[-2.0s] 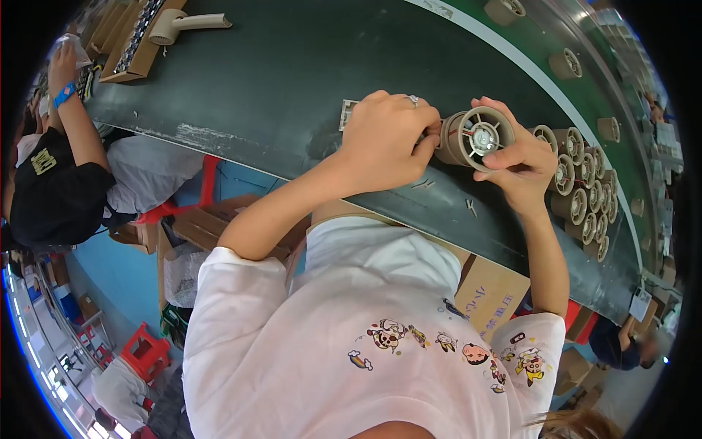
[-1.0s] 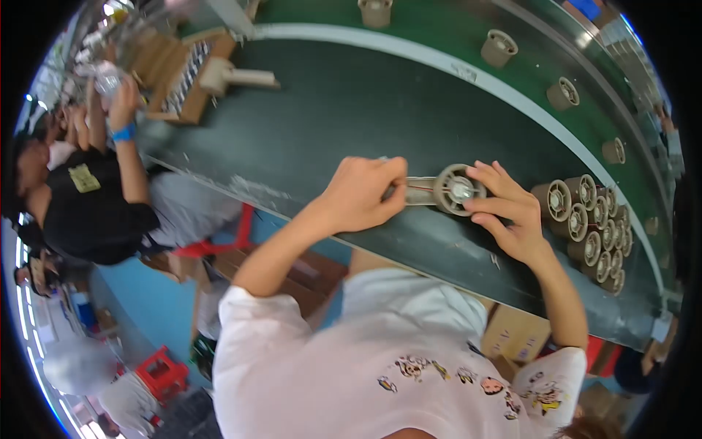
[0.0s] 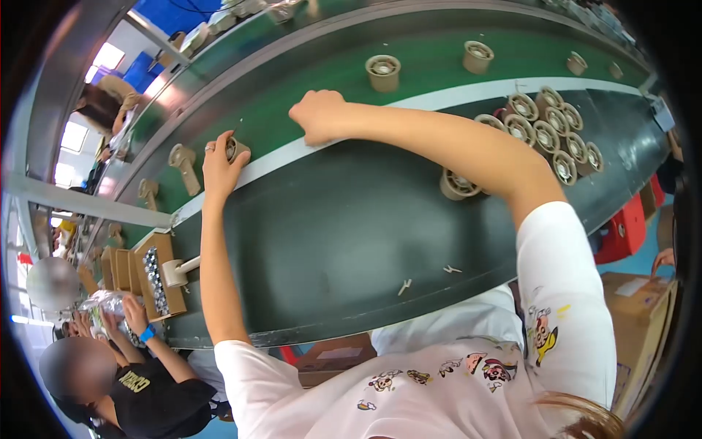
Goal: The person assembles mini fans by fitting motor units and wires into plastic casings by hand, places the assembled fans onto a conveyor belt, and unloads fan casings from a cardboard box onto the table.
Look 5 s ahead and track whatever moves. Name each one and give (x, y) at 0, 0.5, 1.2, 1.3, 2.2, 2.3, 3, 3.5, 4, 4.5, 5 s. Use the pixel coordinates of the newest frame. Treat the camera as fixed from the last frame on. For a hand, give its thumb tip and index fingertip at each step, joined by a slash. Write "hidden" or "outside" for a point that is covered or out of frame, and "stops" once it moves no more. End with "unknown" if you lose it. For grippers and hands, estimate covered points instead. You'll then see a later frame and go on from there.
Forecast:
beige fan casing with handle: (181, 270) (181, 270) (181, 270) (180, 271) (355, 258) (352, 255) (401, 247) (390, 255) (390, 255) (390, 255) (391, 250)
beige fan motor unit: (235, 150) (428, 163) (417, 221) (420, 232) (463, 228) (460, 227) (462, 287) (456, 291) (462, 283) (456, 291) (440, 230)
beige fan motor unit: (313, 123) (491, 131) (456, 138) stops
left hand: (245, 153)/(230, 132) (435, 180)/(424, 139) (209, 262)/(180, 258) (200, 260)/(178, 258) (349, 291)/(340, 273) (354, 289)/(342, 272) (421, 311)/(397, 266) (417, 303)/(427, 296) (420, 299)/(432, 294) (418, 289)/(416, 295) (383, 275)/(372, 253)
right hand: (319, 133)/(313, 123) (447, 153)/(436, 120) (404, 230)/(409, 214) (410, 236)/(408, 221) (453, 250)/(444, 226) (447, 250)/(441, 228) (450, 298)/(446, 271) (449, 305)/(450, 281) (458, 303)/(456, 288) (457, 300)/(449, 291) (447, 242)/(436, 229)

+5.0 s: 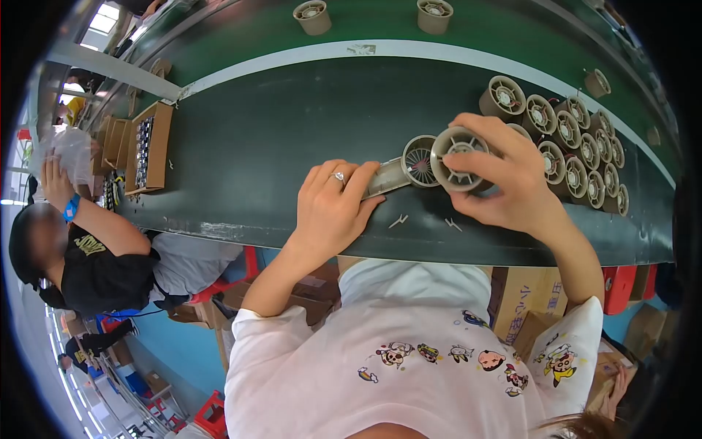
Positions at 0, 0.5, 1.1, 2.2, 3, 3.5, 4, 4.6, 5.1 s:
beige fan casing with handle: (395, 172) (396, 178) (404, 177) (392, 176) (211, 94) (201, 28) stops
beige fan motor unit: (461, 159) (427, 158) (414, 160) (422, 171) (215, 83) (198, 23) stops
beige fan motor unit: (502, 98) (502, 98) (502, 98) (502, 98) (502, 98) (502, 98) (508, 96) (515, 95) (533, 98)
beige fan motor unit: (313, 16) (313, 16) (313, 16) (313, 16) (313, 16) (233, 21) (424, 57) (517, 118) (541, 135)
beige fan motor unit: (433, 15) (433, 15) (433, 15) (433, 15) (433, 15) (324, 3) (533, 85) (610, 249) (606, 229)
left hand: (376, 197)/(374, 166) (394, 194)/(393, 171) (399, 178)/(396, 174) (378, 169)/(374, 165) (208, 115)/(209, 120) (260, 35)/(247, 19) (423, 85)/(423, 44) (481, 176)/(510, 75) (504, 186)/(552, 115)
right hand: (460, 183)/(456, 159) (437, 183)/(425, 157) (430, 188)/(425, 164) (442, 195)/(439, 183) (379, 119)/(368, 98) (323, 34)/outside (500, 84)/(513, 53) (580, 237)/(618, 215) (566, 213)/(608, 196)

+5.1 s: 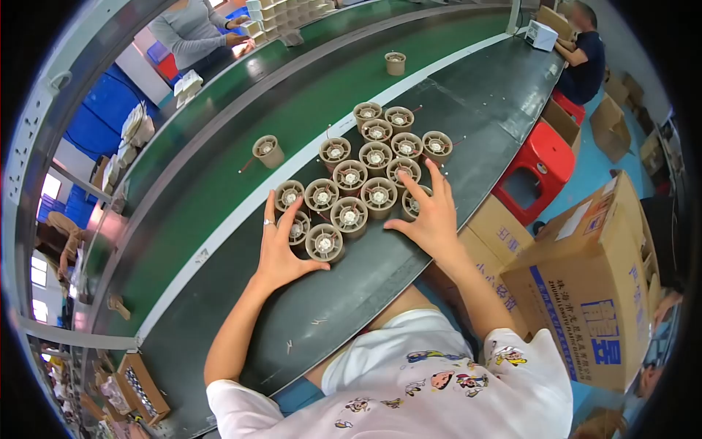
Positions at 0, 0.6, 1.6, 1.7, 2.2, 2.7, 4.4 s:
beige fan motor unit: (415, 203) (393, 207) stops
beige fan motor unit: (268, 151) (268, 151) (218, 199) (224, 202) (273, 231) (266, 233) (266, 233)
beige fan motor unit: (395, 64) (395, 64) (353, 76) (349, 76) (294, 208) (362, 238) (357, 245)
cluster of beige fan motor units: (364, 179) (354, 175) (344, 181) stops
left hand: (327, 267)/(301, 197) (316, 263)/(287, 196) (227, 204)/(216, 186) (236, 213)/(222, 189) (291, 255)/(271, 206) (129, 411)/(81, 334) outside
right hand: (392, 225)/(402, 175) (377, 215)/(386, 175) (339, 91)/(345, 67) (335, 91)/(340, 74) (292, 225)/(267, 191) (348, 257)/(340, 229) outside

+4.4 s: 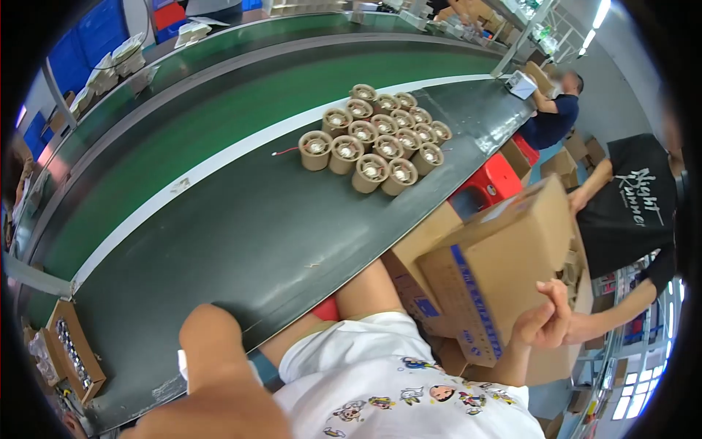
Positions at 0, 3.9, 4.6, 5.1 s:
right hand: (550, 305)/(558, 285) (551, 280)/(553, 274) (555, 296)/(580, 281) (547, 285)/(571, 267)

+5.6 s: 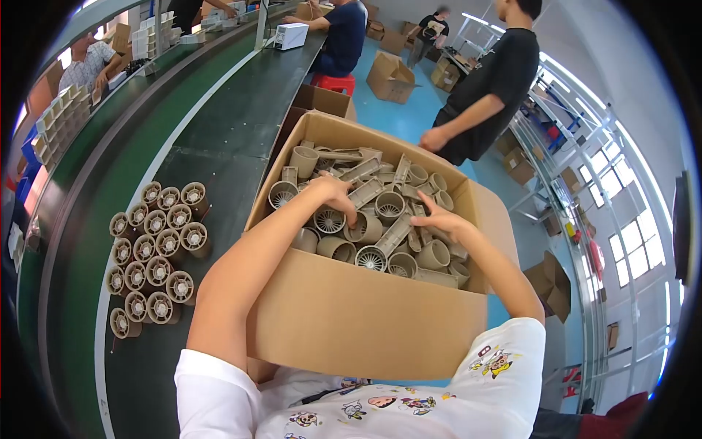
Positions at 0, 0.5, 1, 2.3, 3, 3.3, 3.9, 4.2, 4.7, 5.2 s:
bunch of beige fan casings: (378, 217) (376, 218) (376, 210) (365, 211) (363, 201) (367, 204) (368, 198) (372, 203) (373, 198) (379, 186)
left hand: (349, 225)/(347, 183) (350, 228)/(345, 193) (355, 236)/(350, 188) (351, 223)/(341, 194) (353, 220)/(341, 190) (353, 217)/(339, 191) (361, 208)/(343, 180) (363, 210)/(350, 180) (362, 209)/(352, 174) (359, 195)/(358, 159)
right hand: (410, 224)/(418, 192) (404, 227)/(413, 198) (403, 224)/(416, 191) (401, 219)/(403, 176) (400, 214)/(389, 192) (403, 211)/(392, 189) (411, 204)/(396, 185) (408, 206)/(398, 192) (410, 204)/(399, 186) (419, 187)/(401, 161)

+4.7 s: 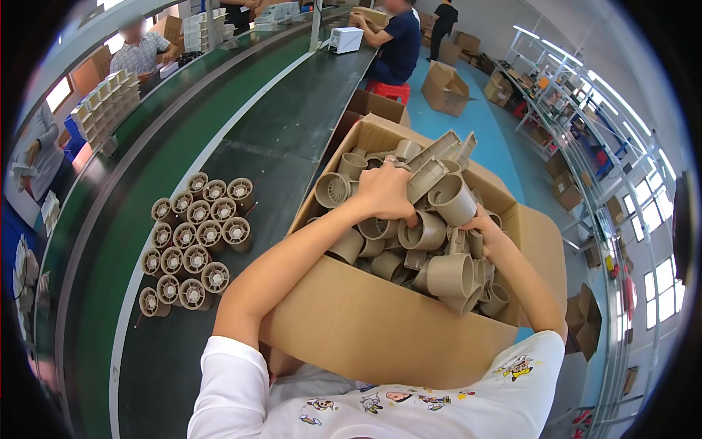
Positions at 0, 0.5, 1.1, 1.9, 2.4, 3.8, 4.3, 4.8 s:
bunch of beige fan casings: (422, 216) (426, 206) (447, 194) (449, 145) (132, 255) outside stops
left hand: (409, 225)/(402, 187) (409, 210)/(411, 173) (430, 187)/(426, 149) (432, 140)/(429, 101) (69, 248)/(68, 188) outside outside unknown
right hand: (458, 224)/(449, 204) (469, 209)/(453, 178) (495, 179)/(472, 150) (515, 129)/(485, 105) (86, 194)/(81, 187) outside outside/(111, 434) (104, 435)/(85, 403)

